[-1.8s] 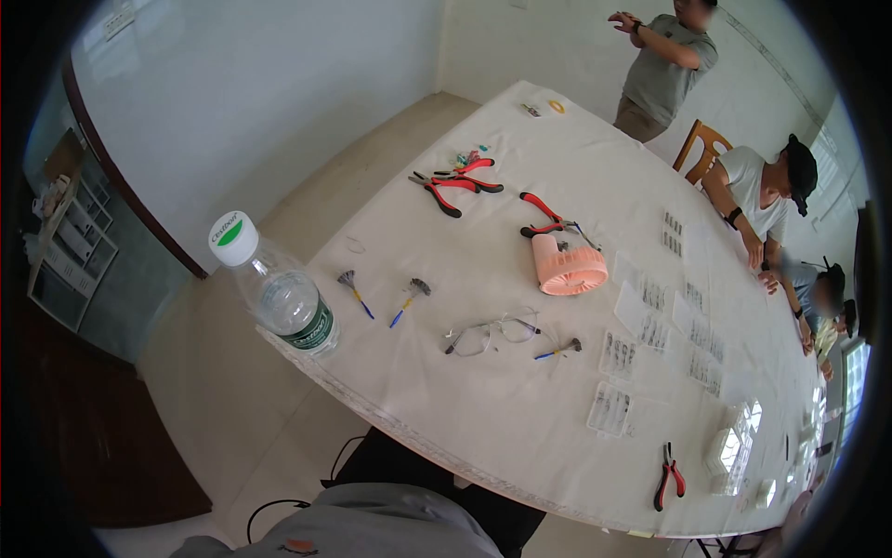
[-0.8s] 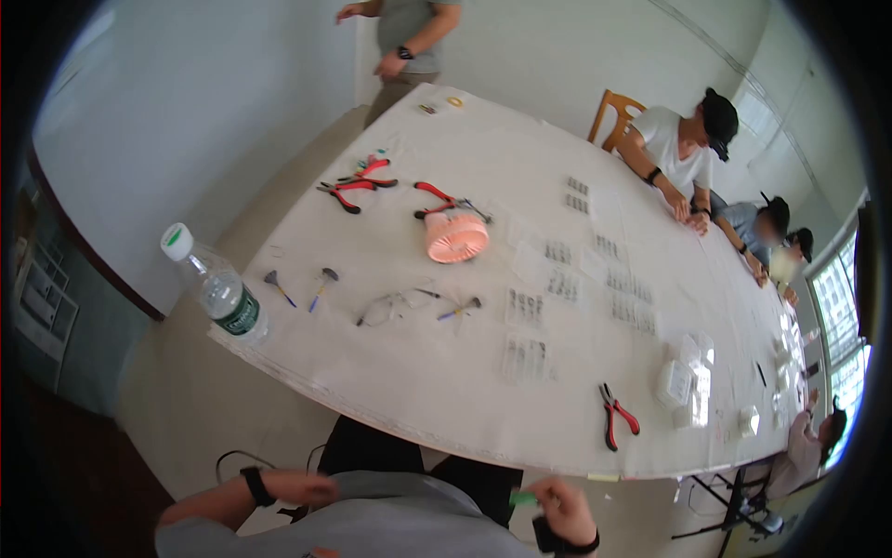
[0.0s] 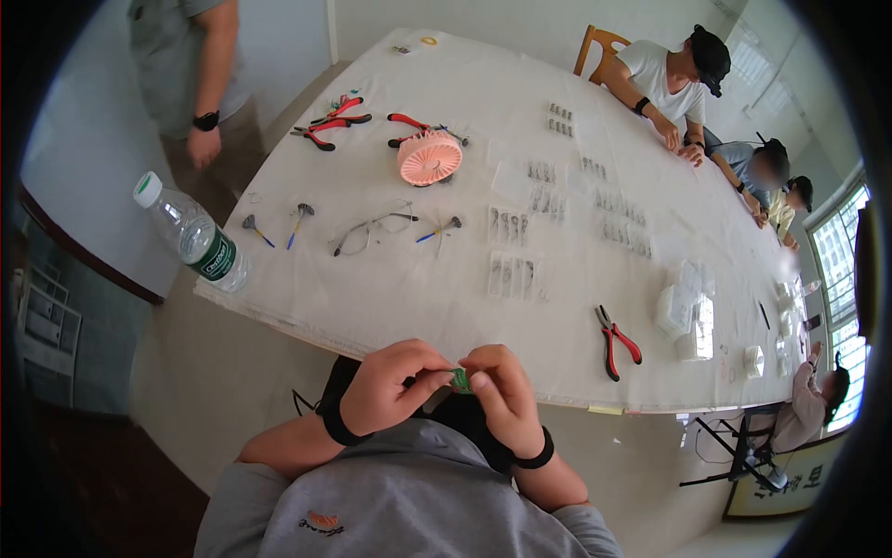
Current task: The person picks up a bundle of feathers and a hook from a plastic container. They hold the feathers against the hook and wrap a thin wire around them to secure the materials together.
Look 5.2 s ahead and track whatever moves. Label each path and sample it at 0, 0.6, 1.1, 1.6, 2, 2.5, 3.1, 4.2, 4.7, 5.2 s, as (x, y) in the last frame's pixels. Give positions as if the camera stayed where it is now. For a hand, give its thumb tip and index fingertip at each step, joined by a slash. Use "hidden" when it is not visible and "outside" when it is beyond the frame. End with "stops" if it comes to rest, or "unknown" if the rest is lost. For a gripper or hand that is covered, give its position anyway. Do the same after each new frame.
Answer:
small green packet: (460, 379) (442, 396) (428, 408) (424, 369) (440, 430) hidden hidden hidden hidden hidden
left hand: (447, 379)/(449, 371) (431, 418)/(440, 409) (429, 397)/(429, 394) (416, 346)/(418, 354) (408, 412)/(416, 412) (388, 529)/(373, 531) (405, 513)/(380, 521) (414, 506)/(400, 508) (407, 504)/(407, 507) (412, 509)/(413, 510)
right hand: (472, 373)/(468, 363) (457, 417)/(463, 414) (448, 407)/(449, 408) (436, 386)/(449, 392) (434, 435)/(458, 428) (434, 510)/(463, 514) (447, 508)/(468, 510) (456, 506)/(457, 510) (465, 501)/(467, 506) (475, 508)/(476, 511)

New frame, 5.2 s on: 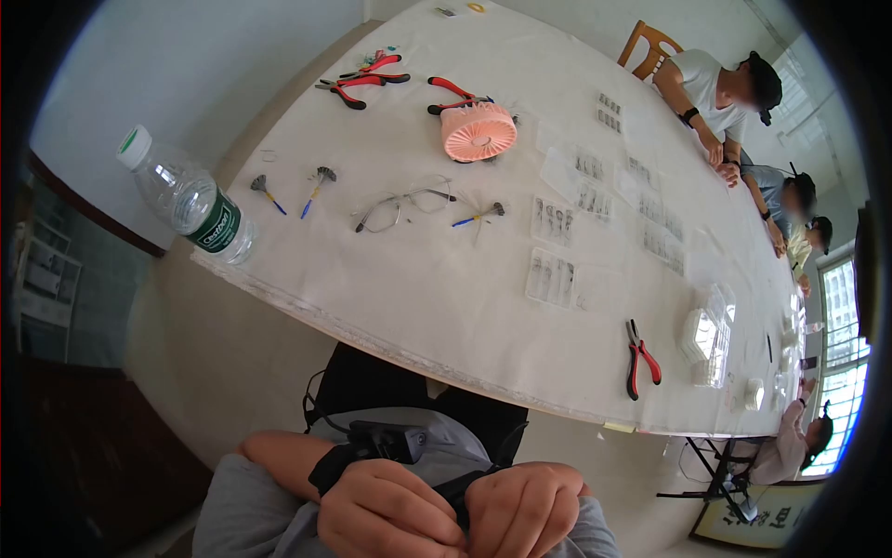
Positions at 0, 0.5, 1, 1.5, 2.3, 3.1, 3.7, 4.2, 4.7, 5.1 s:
left hand: outside outside (475, 548)/(479, 555) (474, 546)/outside (424, 358)/(426, 351) (431, 342)/(425, 337) (433, 343)/(427, 342) (432, 354)/(428, 350) (495, 452)/(506, 440) (495, 486)/(502, 486)
right hand: outside outside (505, 547)/(505, 553) (487, 552)/outside (527, 448)/(527, 444) (525, 460)/(523, 462) (517, 485)/(511, 475) (515, 462)/(505, 448) (508, 482)/(504, 479) (510, 477)/(507, 472)

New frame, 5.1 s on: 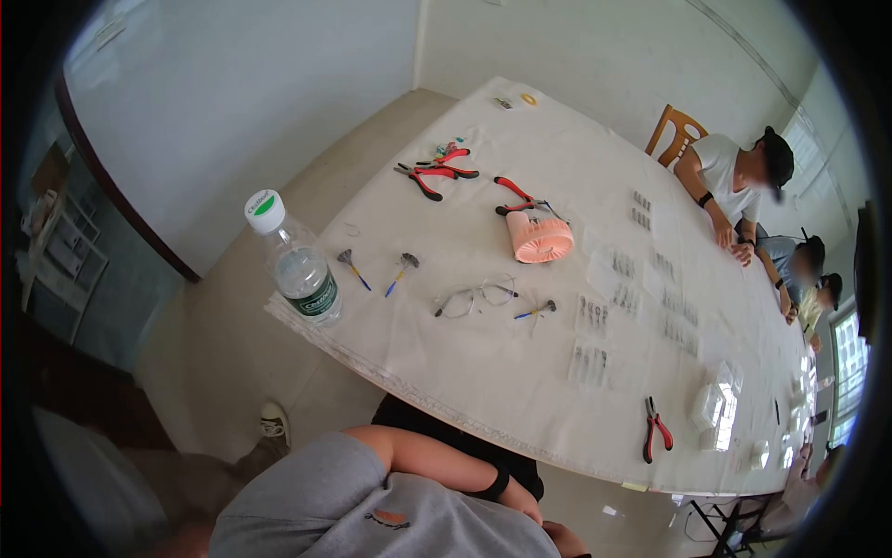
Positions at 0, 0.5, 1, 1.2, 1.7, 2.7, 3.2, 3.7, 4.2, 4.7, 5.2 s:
clear water bottle with green label: (298, 268) (298, 268) (298, 268) (298, 268) (298, 268) (298, 268) (298, 268) (298, 268) (298, 268) (301, 269) (366, 161)
left hand: (526, 534)/(529, 536) (528, 543)/(525, 534) (559, 534)/(545, 527) (558, 534)/(545, 526) (550, 513)/(550, 503) (515, 517)/(514, 508) (512, 507)/(501, 494) (495, 472)/(491, 466) (452, 433)/(447, 431) (341, 280)/(280, 248) (395, 189)/(359, 147)
right hand: (535, 531)/(532, 527) (524, 546)/(522, 540) (518, 518)/(519, 513) (519, 516)/(520, 511) (521, 514)/(521, 510) (539, 532)/(536, 535) (545, 514)/(536, 517) (527, 535)/(522, 536) (696, 458)/(679, 463) (683, 433)/(675, 443) (650, 457)/(650, 450)

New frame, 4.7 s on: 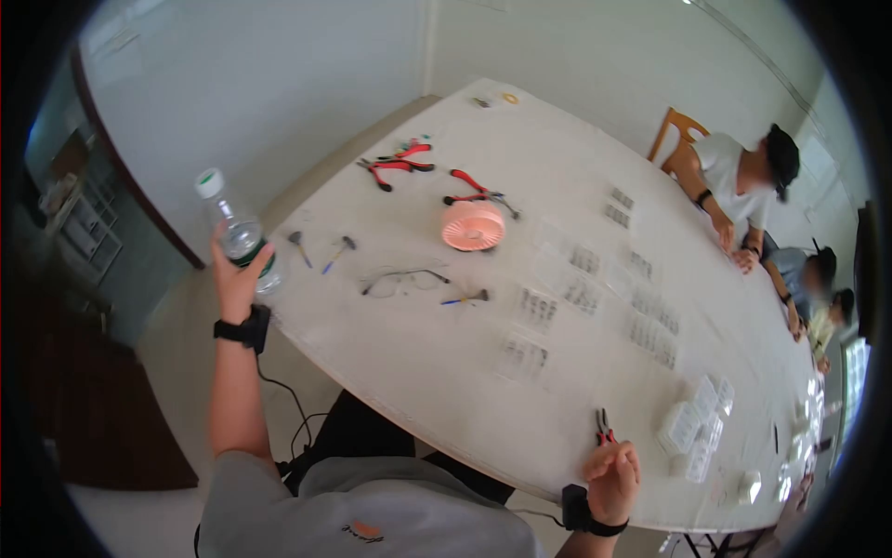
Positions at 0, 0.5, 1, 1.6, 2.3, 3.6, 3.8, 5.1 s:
clear water bottle with green label: (241, 239) (290, 150) (346, 155) stops
left hand: (270, 249)/(228, 221) (309, 171)/(291, 139) (357, 166)/(331, 136) unknown
right hand: (621, 455)/(611, 464) (531, 471)/(534, 462) (602, 520)/(600, 519) unknown

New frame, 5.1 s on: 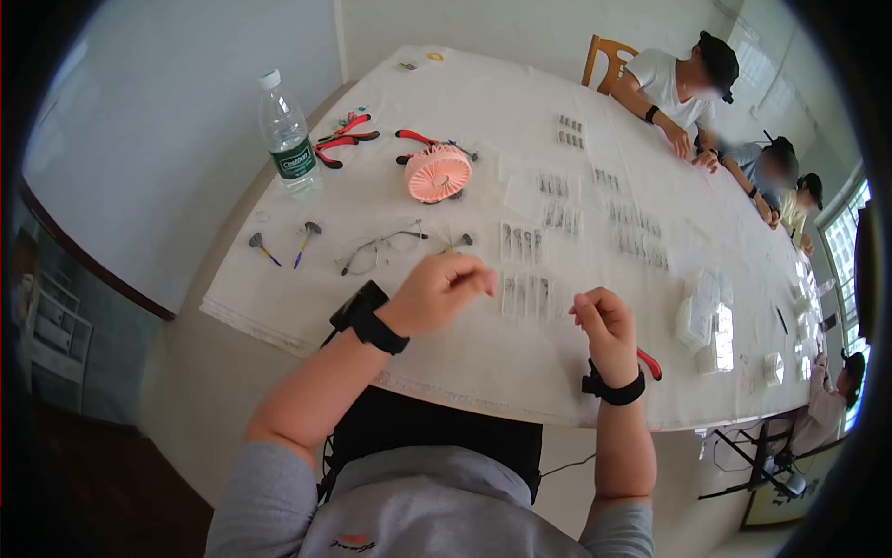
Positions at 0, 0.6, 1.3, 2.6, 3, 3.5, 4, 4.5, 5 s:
left hand: (481, 275)/(479, 288) (436, 230)/(452, 262) (449, 222)/(463, 239) (495, 270)/(480, 283) (492, 242)/(492, 266) (488, 249)/(484, 257) (489, 245)/(486, 253) (481, 235)/(478, 255) (482, 243)/(471, 260)
right hand: (576, 301)/(578, 315) (586, 301)/(576, 319) (447, 383)/(462, 352) (574, 298)/(577, 300) (593, 263)/(585, 272) (602, 267)/(605, 260) (614, 268)/(612, 265) (583, 277)/(582, 282) (602, 265)/(600, 272)

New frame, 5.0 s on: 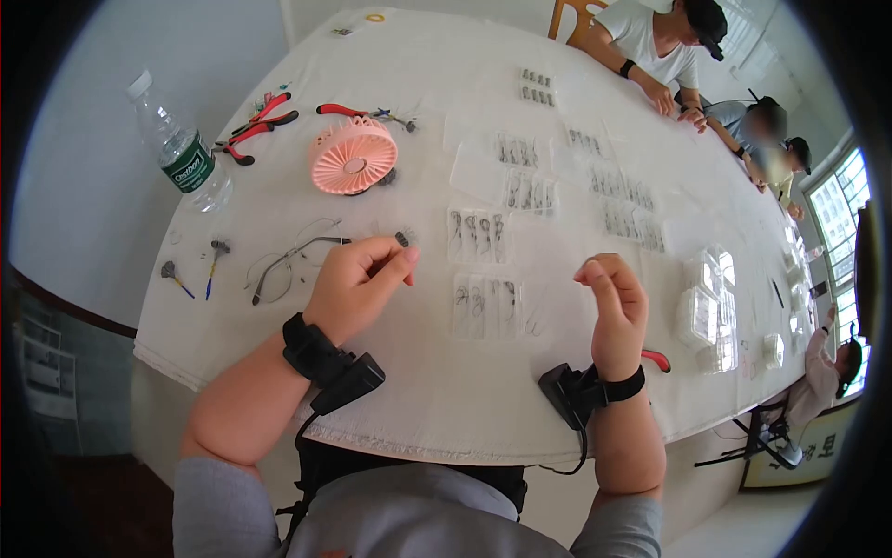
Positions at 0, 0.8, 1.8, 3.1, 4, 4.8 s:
blue and yellow stem with gray tuft: (400, 240) (400, 240) (393, 244) (462, 339) (481, 345) (419, 246)
left hand: (409, 254)/(398, 277) (351, 219)/(343, 235) (384, 249)/(377, 242) (464, 352)/(482, 286) (467, 364)/(458, 373) (420, 257)/(427, 275)
right hand: (587, 271)/(584, 280) (571, 263)/(581, 247) (581, 261)/(593, 242) (484, 351)/(476, 329) (490, 358)/(484, 334) (557, 301)/(560, 292)

